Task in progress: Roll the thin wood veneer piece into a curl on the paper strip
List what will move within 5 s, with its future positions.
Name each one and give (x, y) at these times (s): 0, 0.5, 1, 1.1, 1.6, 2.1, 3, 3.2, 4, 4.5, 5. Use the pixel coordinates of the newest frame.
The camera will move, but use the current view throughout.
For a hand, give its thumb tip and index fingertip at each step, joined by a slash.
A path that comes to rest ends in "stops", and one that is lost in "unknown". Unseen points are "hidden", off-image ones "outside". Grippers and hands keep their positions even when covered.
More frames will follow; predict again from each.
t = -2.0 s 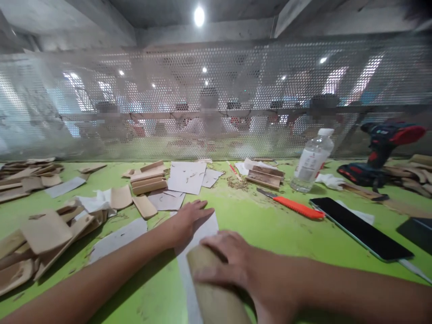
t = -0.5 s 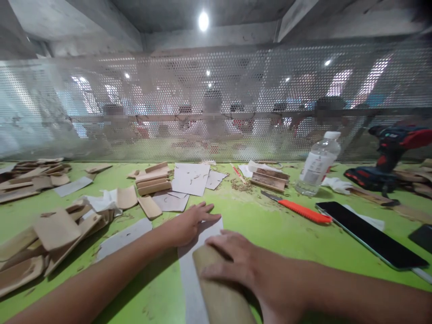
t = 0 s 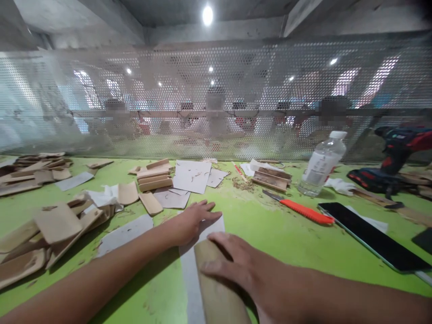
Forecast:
curved wood veneer piece: (220, 287) (223, 273) (221, 280) stops
left hand: (198, 223)/(222, 214) (205, 227)/(220, 213) (209, 230)/(221, 212) (209, 229)/(221, 212) (208, 226)/(221, 212) (205, 223)/(221, 212) stops
right hand: outside/(201, 266) outside/(203, 253) outside/(202, 258) outside/(202, 257) outside/(203, 252) outside/(203, 250) stops

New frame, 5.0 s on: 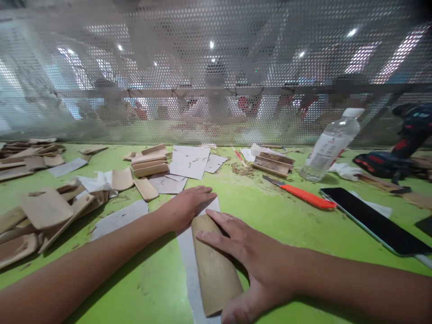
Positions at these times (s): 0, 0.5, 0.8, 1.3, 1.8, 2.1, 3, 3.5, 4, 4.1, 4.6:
curved wood veneer piece: (216, 264) (217, 264) (216, 267) (217, 270) (216, 271) (215, 276) (214, 276) (217, 256) (210, 281) (216, 261) (210, 275)
left hand: (201, 206)/(217, 196) (203, 206)/(217, 196) (209, 216)/(218, 198) (206, 205)/(217, 196) stops
right hand: outside/(198, 232) outside/(198, 235) outside/(199, 241) outside/(197, 242) outside/(198, 238) outside/(197, 243) outside/(197, 242) outside/(197, 239) outside/(192, 258) outside/(194, 246) outside/(195, 246)

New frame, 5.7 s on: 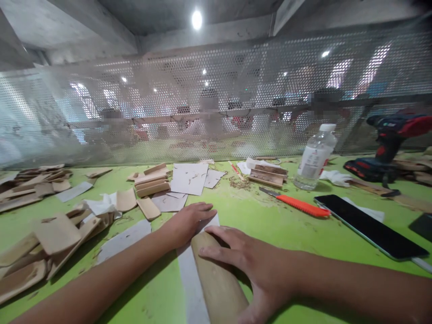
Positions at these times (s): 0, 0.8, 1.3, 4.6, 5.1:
curved wood veneer piece: (219, 280) (218, 279) (218, 280) (220, 267) (219, 268)
right hand: outside/(199, 251) outside/(199, 250) outside/(199, 249) outside/(204, 239) outside/(200, 247)

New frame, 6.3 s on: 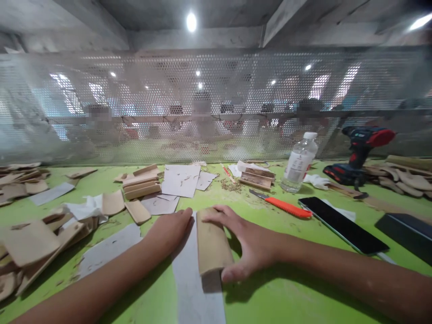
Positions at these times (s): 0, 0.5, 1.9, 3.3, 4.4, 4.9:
curved wood veneer piece: (214, 243) (218, 214) (211, 219) stops
left hand: (189, 220)/(186, 222) (192, 216)/(190, 223) (207, 226)/(204, 205) (193, 261)/(191, 202) (189, 267)/(192, 208) (187, 269)/(191, 213)
right hand: (228, 292)/(203, 218) (219, 262)/(217, 195) (221, 237)/(201, 226) (219, 242)/(202, 227) (210, 226)/(197, 219) (220, 237)/(204, 233)

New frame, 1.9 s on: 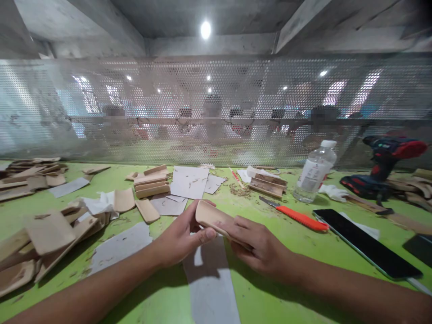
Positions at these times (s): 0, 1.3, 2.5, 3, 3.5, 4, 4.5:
curved wood veneer piece: (223, 224) (223, 229) (225, 226) (224, 227) (226, 228) (226, 231) (224, 240)
left hand: (220, 231)/(215, 209) (201, 265)/(200, 204) (198, 271)/(201, 211) (196, 273)/(200, 216) (194, 274)/(202, 212) (195, 277)/(201, 212) (194, 273)/(202, 214)
right hand: (232, 243)/(212, 230) (230, 248)/(211, 231) (222, 231)/(207, 223) (231, 244)/(214, 237) (233, 243)/(217, 236) (233, 242)/(215, 234) (233, 248)/(218, 246)

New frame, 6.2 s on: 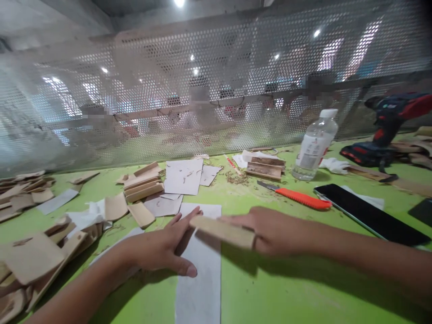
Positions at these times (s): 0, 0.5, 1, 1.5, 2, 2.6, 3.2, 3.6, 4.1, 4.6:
curved wood veneer piece: (223, 232) (224, 226) (222, 228) (217, 259) (215, 252) (216, 252) (214, 250) (223, 229) (226, 213) (221, 238)
left hand: (195, 279)/(198, 211) (196, 281)/(197, 210) (194, 279)/(194, 206) (192, 278)/(192, 206) (196, 281)/(193, 207) (194, 285)/(193, 207) (195, 287)/(194, 207) stops
right hand: (248, 249)/(220, 243) (252, 245)/(236, 250) (237, 252)/(222, 242) (235, 258)/(215, 246) (240, 252)/(235, 255) (237, 251)/(219, 238) (242, 260)/(230, 260) (243, 252)/(231, 253) (240, 243)/(233, 246) (244, 246)/(217, 228)

